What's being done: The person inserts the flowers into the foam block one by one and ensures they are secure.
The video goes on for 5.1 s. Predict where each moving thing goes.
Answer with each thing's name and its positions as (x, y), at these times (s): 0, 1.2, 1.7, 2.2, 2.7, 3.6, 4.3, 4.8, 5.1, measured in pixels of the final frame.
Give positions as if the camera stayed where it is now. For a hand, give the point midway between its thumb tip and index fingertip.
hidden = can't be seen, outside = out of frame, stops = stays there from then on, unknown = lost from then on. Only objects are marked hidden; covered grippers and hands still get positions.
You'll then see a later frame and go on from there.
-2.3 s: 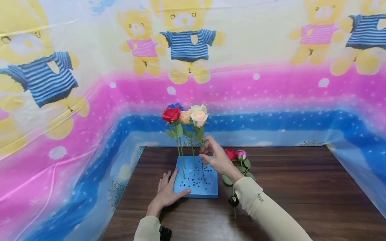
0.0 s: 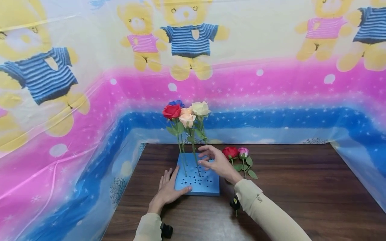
pink rose: (244, 170) (244, 170) (244, 170) (244, 170) (249, 177) (251, 175) (251, 172) (253, 167) (253, 162)
right hand: (195, 154) (232, 153) (243, 158) (241, 167) (238, 171) (240, 170) (240, 164) (241, 161) (241, 155)

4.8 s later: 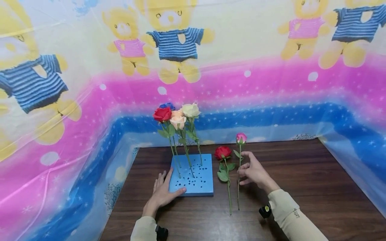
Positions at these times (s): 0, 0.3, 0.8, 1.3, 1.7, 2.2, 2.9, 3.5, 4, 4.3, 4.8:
pink rose: (240, 164) (239, 158) (237, 145) (229, 138) (218, 137) (206, 140) (199, 142) (197, 143) (196, 144) (197, 144) (206, 141)
right hand: (233, 159) (233, 153) (230, 143) (222, 137) (212, 138) (201, 141) (194, 144) (194, 146) (192, 148) (197, 147) (200, 149)

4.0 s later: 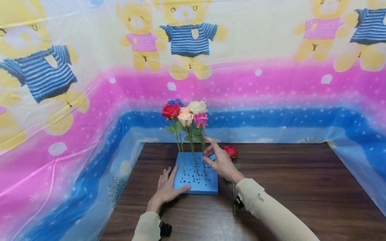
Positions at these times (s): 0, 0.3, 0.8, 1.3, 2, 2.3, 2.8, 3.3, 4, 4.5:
pink rose: (203, 142) (204, 142) (213, 140) (210, 139) (214, 138) stops
right hand: (199, 146) (203, 145) (206, 147) (206, 149) (210, 153) (211, 152) (219, 147) (227, 154) (227, 171) (227, 172)

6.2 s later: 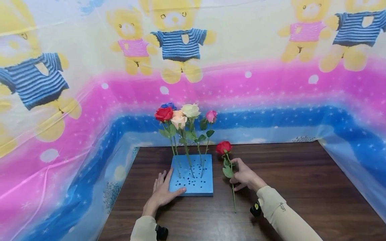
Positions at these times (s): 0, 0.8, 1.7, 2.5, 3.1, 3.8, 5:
large red rose: (230, 168) (233, 150) (217, 139) (185, 143) (171, 148) (167, 151) (168, 152)
right hand: (225, 168) (227, 152) (212, 143) (180, 147) (168, 151) (165, 152) (169, 159)

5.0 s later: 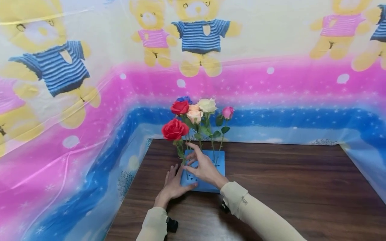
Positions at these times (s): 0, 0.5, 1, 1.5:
right hand: (182, 153) (191, 154) (207, 152) (229, 150)

